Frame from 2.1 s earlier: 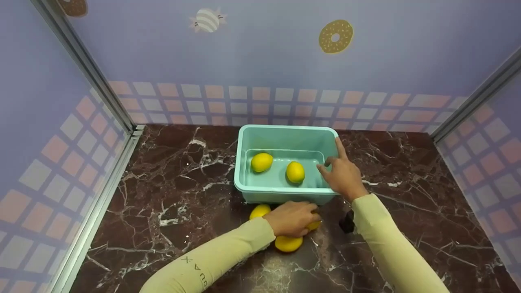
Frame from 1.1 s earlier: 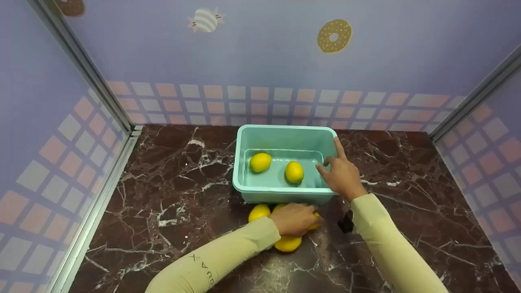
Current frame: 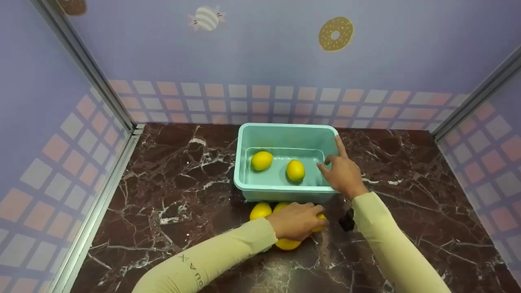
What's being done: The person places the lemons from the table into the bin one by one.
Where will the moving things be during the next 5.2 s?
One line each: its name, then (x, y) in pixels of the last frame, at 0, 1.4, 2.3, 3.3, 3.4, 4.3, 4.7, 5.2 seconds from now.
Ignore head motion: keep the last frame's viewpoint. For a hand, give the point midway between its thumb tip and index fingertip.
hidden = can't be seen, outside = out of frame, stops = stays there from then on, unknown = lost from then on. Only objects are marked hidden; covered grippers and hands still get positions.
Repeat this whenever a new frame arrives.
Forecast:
yellow lemon: (315, 221) (315, 218) (315, 215) (316, 212) (317, 212) (318, 207) (319, 204) (319, 198)
left hand: (316, 225) (313, 222) (313, 217) (315, 214) (316, 214) (316, 210) (316, 207) (317, 201)

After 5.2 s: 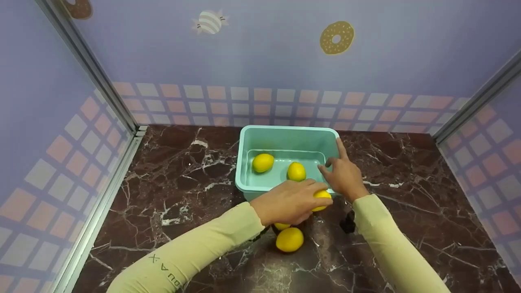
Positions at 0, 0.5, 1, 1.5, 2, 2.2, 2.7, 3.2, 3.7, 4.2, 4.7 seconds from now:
yellow lemon: (320, 200) (319, 195) (318, 188) (314, 179) (311, 170) (311, 165) (309, 156) (306, 150) (305, 147) (305, 145) (310, 166)
left hand: (318, 203) (317, 197) (314, 191) (313, 182) (312, 173) (311, 168) (310, 158) (307, 153) (307, 151) (307, 147) (308, 144)

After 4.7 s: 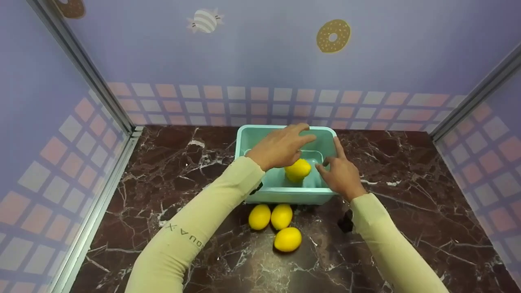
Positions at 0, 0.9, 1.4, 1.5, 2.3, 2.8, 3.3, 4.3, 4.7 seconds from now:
left hand: (306, 143) (302, 156) (305, 164) (305, 165) (304, 179) (304, 186) (304, 194) (306, 213) (302, 216)

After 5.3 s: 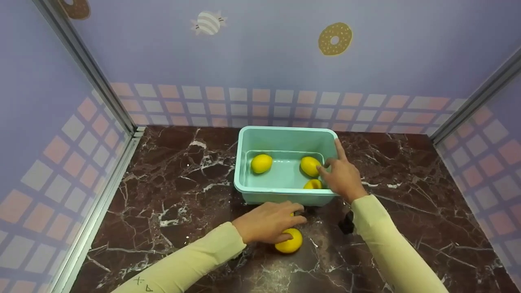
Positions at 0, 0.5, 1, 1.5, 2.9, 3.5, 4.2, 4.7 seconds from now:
yellow lemon: (283, 217) (283, 217) (283, 217) (284, 217) (287, 220) (290, 220) (292, 220) (296, 221)
left hand: (296, 226) (294, 233) (291, 234) (290, 232) (293, 238) (294, 235) (293, 227) (298, 226)

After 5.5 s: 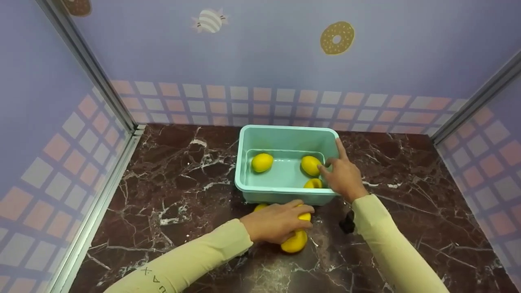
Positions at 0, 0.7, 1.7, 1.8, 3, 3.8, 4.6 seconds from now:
yellow lemon: (300, 219) (303, 212) (306, 202) (306, 201) (302, 175) (299, 160) (298, 146)
left hand: (301, 226) (302, 222) (307, 215) (307, 214) (300, 188) (299, 171) (298, 156)

